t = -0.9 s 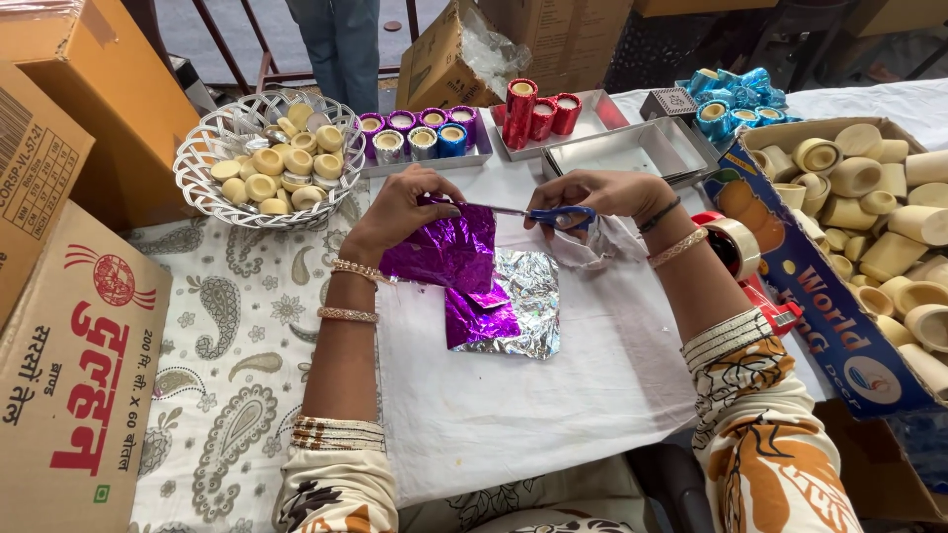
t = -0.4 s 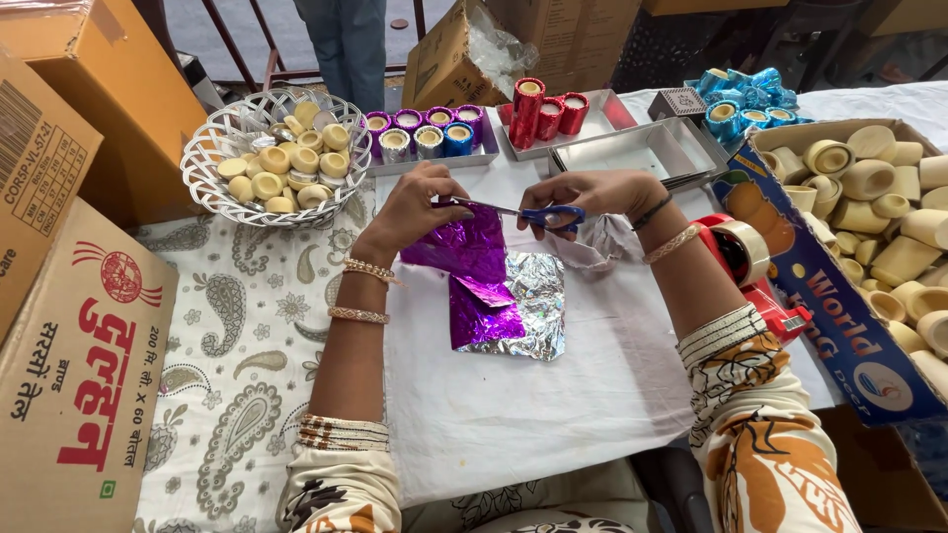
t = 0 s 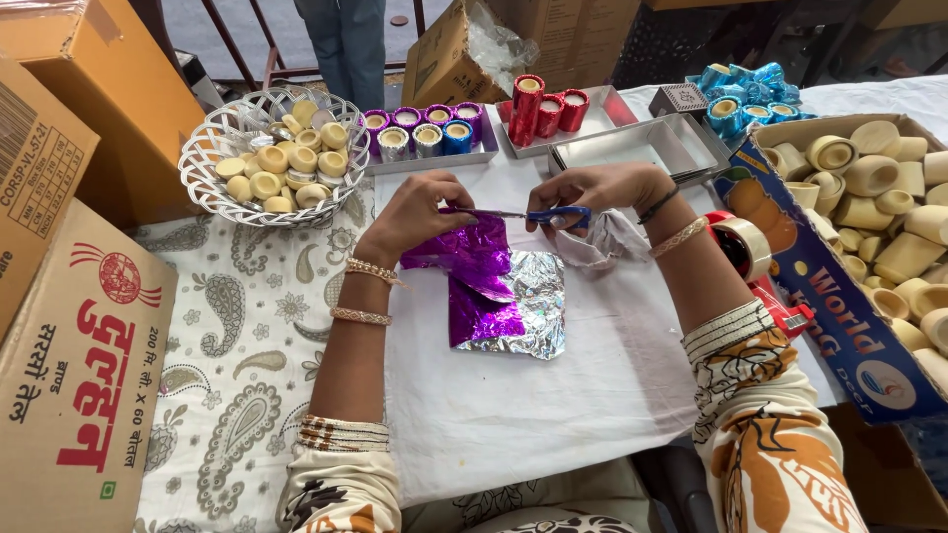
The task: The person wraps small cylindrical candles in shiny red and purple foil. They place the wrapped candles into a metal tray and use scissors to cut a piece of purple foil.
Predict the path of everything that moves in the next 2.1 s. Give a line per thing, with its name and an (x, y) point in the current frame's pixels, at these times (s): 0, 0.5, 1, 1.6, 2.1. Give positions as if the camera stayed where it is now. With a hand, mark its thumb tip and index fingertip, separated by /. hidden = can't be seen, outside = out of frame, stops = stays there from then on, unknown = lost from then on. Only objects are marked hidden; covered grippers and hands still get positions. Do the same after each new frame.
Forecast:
blue-handled scissors: (535, 216) (534, 215) (531, 220) (513, 219) (514, 217)
left hand: (473, 222)/(470, 208) (461, 226)/(460, 207) (463, 222)/(463, 210) (470, 221)/(468, 210) (447, 219)/(435, 154)

